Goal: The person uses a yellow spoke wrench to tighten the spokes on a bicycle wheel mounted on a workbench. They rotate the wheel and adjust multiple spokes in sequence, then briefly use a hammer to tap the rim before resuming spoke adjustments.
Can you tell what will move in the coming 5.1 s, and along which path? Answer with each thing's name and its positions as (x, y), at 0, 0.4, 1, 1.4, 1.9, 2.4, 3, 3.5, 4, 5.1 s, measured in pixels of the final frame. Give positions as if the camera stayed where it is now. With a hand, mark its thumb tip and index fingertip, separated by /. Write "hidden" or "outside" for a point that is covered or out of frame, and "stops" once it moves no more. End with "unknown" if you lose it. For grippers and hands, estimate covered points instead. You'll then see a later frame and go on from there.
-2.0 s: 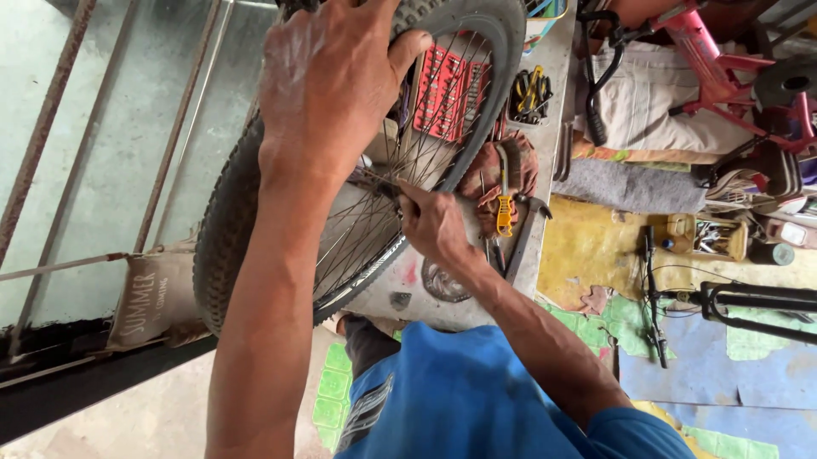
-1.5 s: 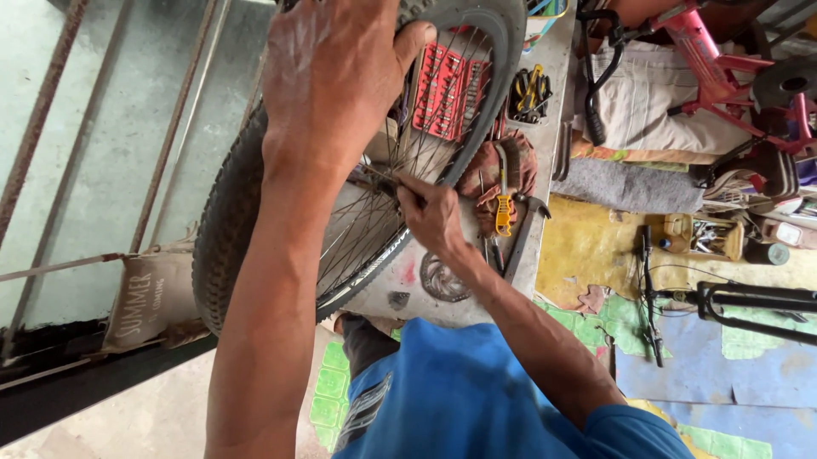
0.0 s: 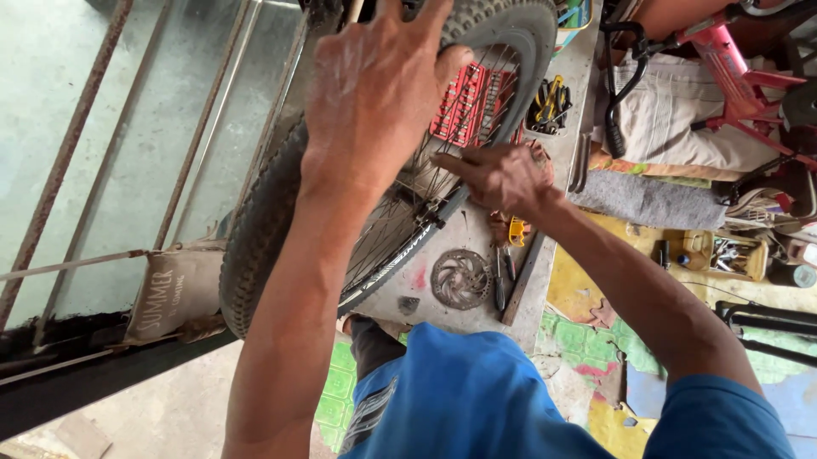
small wooden-handled brush: (434, 162) (450, 102) (465, 117) (463, 70) (471, 87) (434, 157) (434, 158) (475, 99) (477, 104) (490, 68)
left hand: (465, 50)/outside (454, 51)/outside (454, 52)/outside (455, 55)/outside (451, 49)/outside (445, 50)/outside (439, 55)/outside (445, 55)/outside (446, 57)/outside (449, 62)/outside
right hand: (463, 188)/(431, 167) (466, 185)/(445, 111) (473, 125)/(443, 114) (480, 89)/(458, 76) (474, 110)/(469, 80) (441, 153)/(433, 146) (449, 164)/(439, 146) (477, 121)/(476, 118) (542, 156)/(509, 160) (495, 82)/(484, 85)

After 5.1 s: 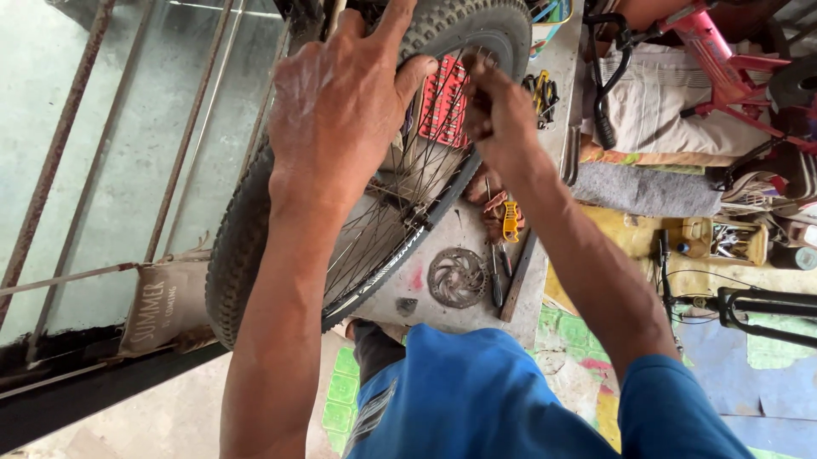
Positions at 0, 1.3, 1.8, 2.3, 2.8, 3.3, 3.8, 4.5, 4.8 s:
small wooden-handled brush: (472, 66) (411, 183) (413, 184) (395, 193) (398, 192) (436, 175) (418, 192) (465, 140) (453, 154)
left hand: (425, 62)/outside (427, 52)/outside (433, 63)/(398, 12) (430, 57)/(395, 6) (437, 57)/(396, 18) (427, 63)/(391, 18) (426, 65)/(397, 0) (428, 69)/outside (425, 65)/outside
right hand: (478, 80)/(467, 83) (425, 185)/(420, 179) (438, 205)/(417, 183) (409, 204)/(404, 185) (409, 208)/(405, 189) (444, 189)/(435, 173) (439, 196)/(424, 188) (486, 147)/(464, 137) (465, 153)/(452, 146)

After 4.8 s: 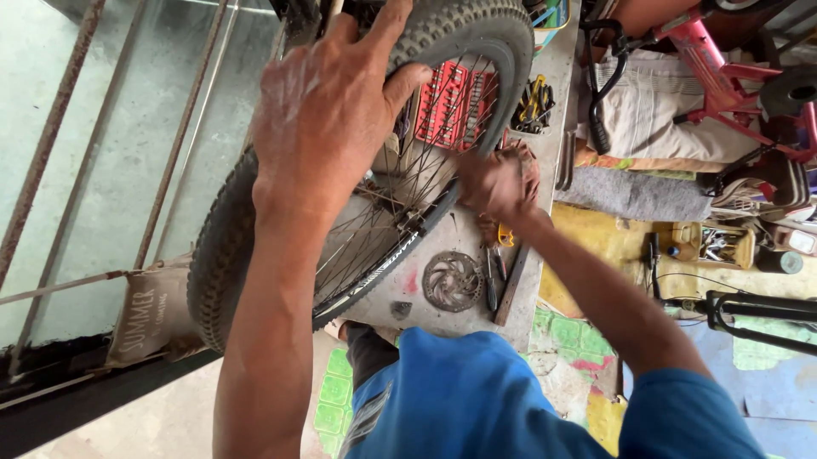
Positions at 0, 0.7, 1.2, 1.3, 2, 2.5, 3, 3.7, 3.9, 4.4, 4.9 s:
small wooden-handled brush: (449, 158) (425, 183) (483, 101) (453, 157) (440, 160) (442, 188) (413, 191) (416, 190) (408, 191) (416, 178) (416, 179)
left hand: (425, 73)/outside (420, 75)/outside (417, 79)/outside (417, 75)/outside (394, 74)/outside (393, 75)/(365, 9) (406, 74)/(380, 0) (400, 61)/(367, 6) (397, 64)/(368, 3) (406, 67)/(378, 5) (426, 62)/(394, 9)
right hand: (461, 158)/(448, 150) (449, 189)/(434, 185) (484, 106)/(482, 111) (461, 145)/(460, 156) (453, 148)/(445, 151) (445, 193)/(438, 183) (432, 190)/(422, 188) (431, 202)/(415, 180) (431, 198)/(413, 180) (428, 184)/(421, 177) (425, 188)/(420, 179)

